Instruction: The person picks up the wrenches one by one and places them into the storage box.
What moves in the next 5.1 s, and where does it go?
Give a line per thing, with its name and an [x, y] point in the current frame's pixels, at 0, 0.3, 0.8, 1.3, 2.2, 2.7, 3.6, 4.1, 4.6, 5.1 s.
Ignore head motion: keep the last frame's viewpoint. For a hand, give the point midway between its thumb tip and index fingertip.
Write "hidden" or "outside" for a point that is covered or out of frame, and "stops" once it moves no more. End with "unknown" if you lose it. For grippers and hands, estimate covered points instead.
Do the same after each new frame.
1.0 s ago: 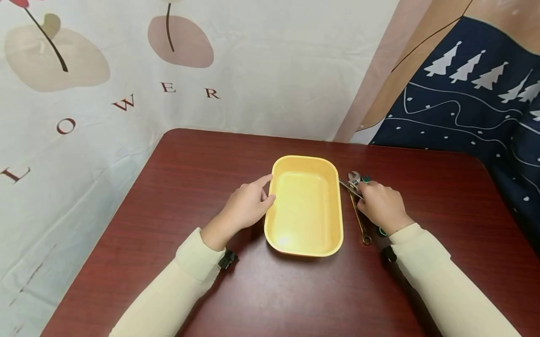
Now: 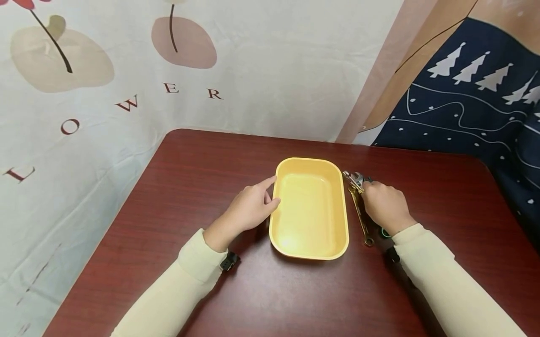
yellow plastic storage box: [310, 208] [311, 209] [314, 212] [319, 214] stops
small silver open-end wrench: [359, 188] [360, 187] [359, 185] [329, 196] [304, 220] [299, 223] [294, 225] stops
right hand: [360, 194] [361, 197] [359, 197] [326, 206] [300, 227] [295, 232] [290, 227] [288, 226] [291, 224] [312, 206]

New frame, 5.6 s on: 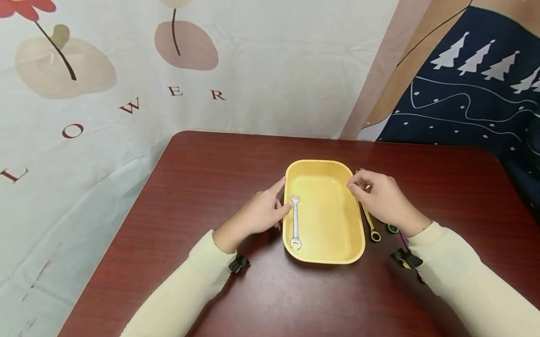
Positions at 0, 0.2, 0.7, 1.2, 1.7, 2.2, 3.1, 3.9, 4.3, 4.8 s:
black-handled adjustable wrench: [371, 197] [371, 197] [371, 197] [373, 198] [373, 198] [373, 198] [374, 198] [378, 198] [382, 195] [379, 188]
right hand: [342, 189] [352, 186] [365, 190] [362, 192] [361, 193] [360, 193] [362, 195] [368, 194] [372, 191] [367, 184]

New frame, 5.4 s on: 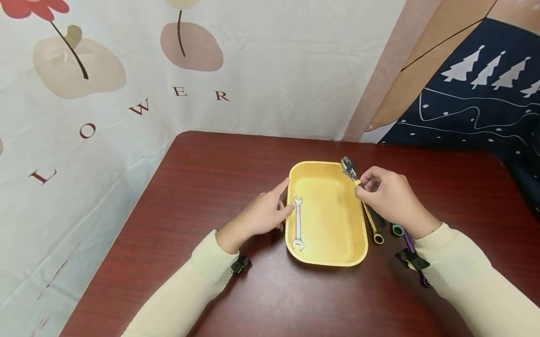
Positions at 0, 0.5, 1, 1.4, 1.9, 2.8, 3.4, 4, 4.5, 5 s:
black-handled adjustable wrench: [364, 192] [346, 202] [333, 210] [329, 214] [328, 215] [326, 219] [325, 221] [321, 226] [316, 228] [311, 228]
right hand: [353, 188] [334, 200] [321, 208] [317, 212] [315, 213] [316, 216] [316, 221] [311, 222] [308, 223] [303, 227]

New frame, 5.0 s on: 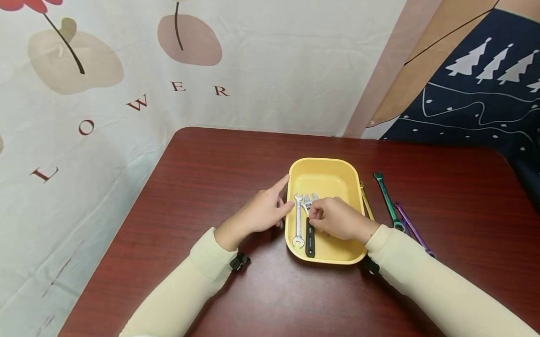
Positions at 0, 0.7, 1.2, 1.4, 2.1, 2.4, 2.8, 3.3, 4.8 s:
right hand: [303, 224] [311, 209] [334, 195] [344, 192] [366, 189] [365, 194] [361, 200] [359, 204] [354, 203]

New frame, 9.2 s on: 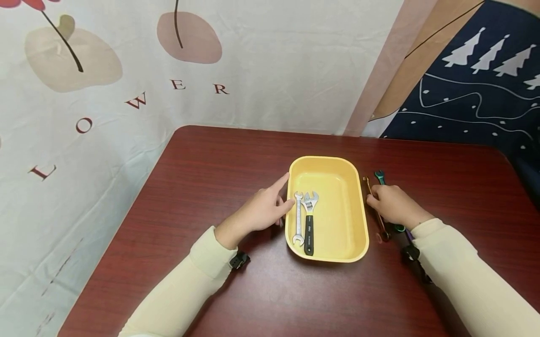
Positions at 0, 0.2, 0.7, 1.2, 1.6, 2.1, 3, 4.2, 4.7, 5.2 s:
gold combination wrench: [375, 208] [376, 207] [378, 205] [379, 205] [378, 205] [375, 205] [368, 202] [352, 202] [343, 205] [337, 207]
right hand: [364, 201] [366, 201] [368, 199] [369, 198] [367, 199] [366, 198] [357, 196] [343, 196] [336, 199] [329, 203]

